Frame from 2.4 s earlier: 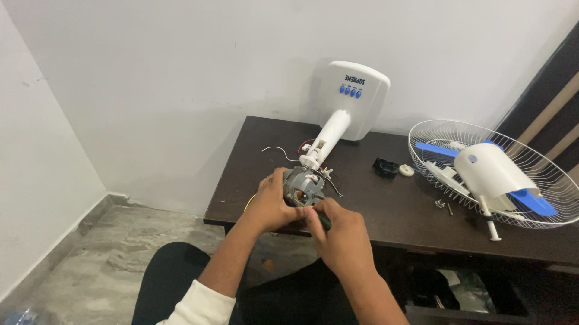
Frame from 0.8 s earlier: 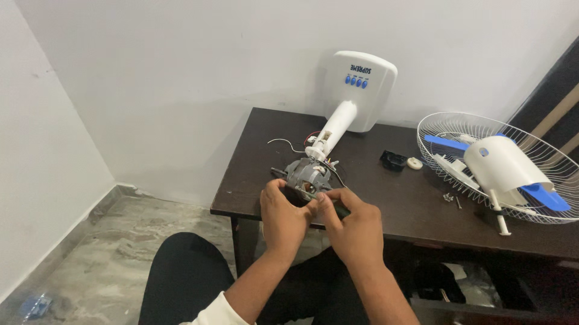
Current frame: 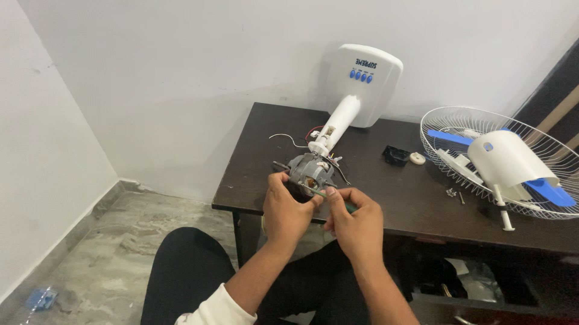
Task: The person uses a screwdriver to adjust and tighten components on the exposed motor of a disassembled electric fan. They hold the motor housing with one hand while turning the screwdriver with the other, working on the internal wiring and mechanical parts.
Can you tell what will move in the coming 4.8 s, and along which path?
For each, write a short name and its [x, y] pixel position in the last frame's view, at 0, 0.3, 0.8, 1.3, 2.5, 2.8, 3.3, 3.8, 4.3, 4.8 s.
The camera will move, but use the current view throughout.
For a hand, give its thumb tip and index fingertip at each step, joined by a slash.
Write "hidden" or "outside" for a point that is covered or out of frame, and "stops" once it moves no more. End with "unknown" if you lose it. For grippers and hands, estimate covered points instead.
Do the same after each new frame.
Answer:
right hand: [329, 189]/[325, 202] [332, 186]/[329, 197] [321, 198]/[323, 188] [324, 203]/[325, 193] [329, 204]/[333, 200] [332, 205]/[333, 218] [329, 208]/[333, 211] [330, 206]/[334, 206] [332, 202]/[333, 216] [334, 202]/[334, 211]

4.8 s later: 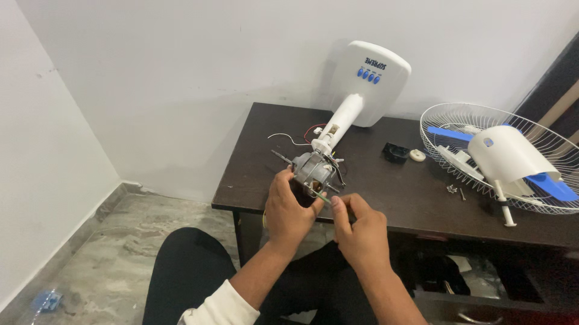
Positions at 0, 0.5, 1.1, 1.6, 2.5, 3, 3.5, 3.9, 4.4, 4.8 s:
left hand: [325, 196]/[292, 172] [315, 193]/[306, 177] [308, 190]/[308, 182] stops
right hand: [332, 199]/[333, 208] [327, 201]/[333, 195] [324, 206]/[332, 202] [330, 202]/[332, 200] [339, 197]/[335, 204] [336, 202]/[337, 209] [333, 203]/[334, 203] [337, 200]/[335, 207] stops

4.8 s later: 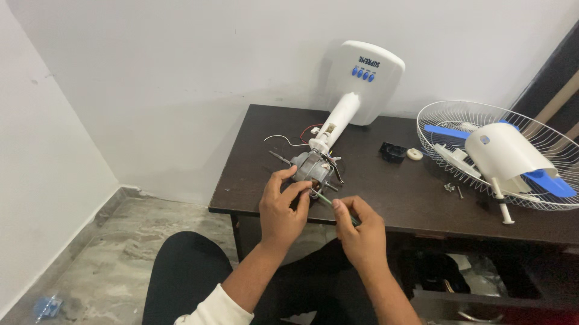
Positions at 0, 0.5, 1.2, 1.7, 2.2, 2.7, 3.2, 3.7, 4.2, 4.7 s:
green-handled screwdriver: [337, 208] [338, 210] [340, 210] [338, 211] [341, 211] [339, 211] [338, 212] [338, 210] [359, 194] [353, 186]
left hand: [309, 191]/[308, 184] [309, 191]/[309, 184] [310, 191]/[310, 182] [310, 191]/[309, 183] [311, 190]/[310, 182] [311, 191]/[310, 183] [310, 190]/[309, 183] [310, 191]/[309, 182] [311, 193]/[309, 184] [292, 187]/[289, 170]
right hand: [336, 201]/[334, 209] [333, 206]/[334, 207] [338, 200]/[333, 213] [334, 208]/[336, 210] [332, 210]/[336, 205] [335, 208]/[335, 206] [330, 210]/[332, 203] [331, 211]/[332, 204] [354, 192]/[354, 186] [315, 184]/[319, 189]

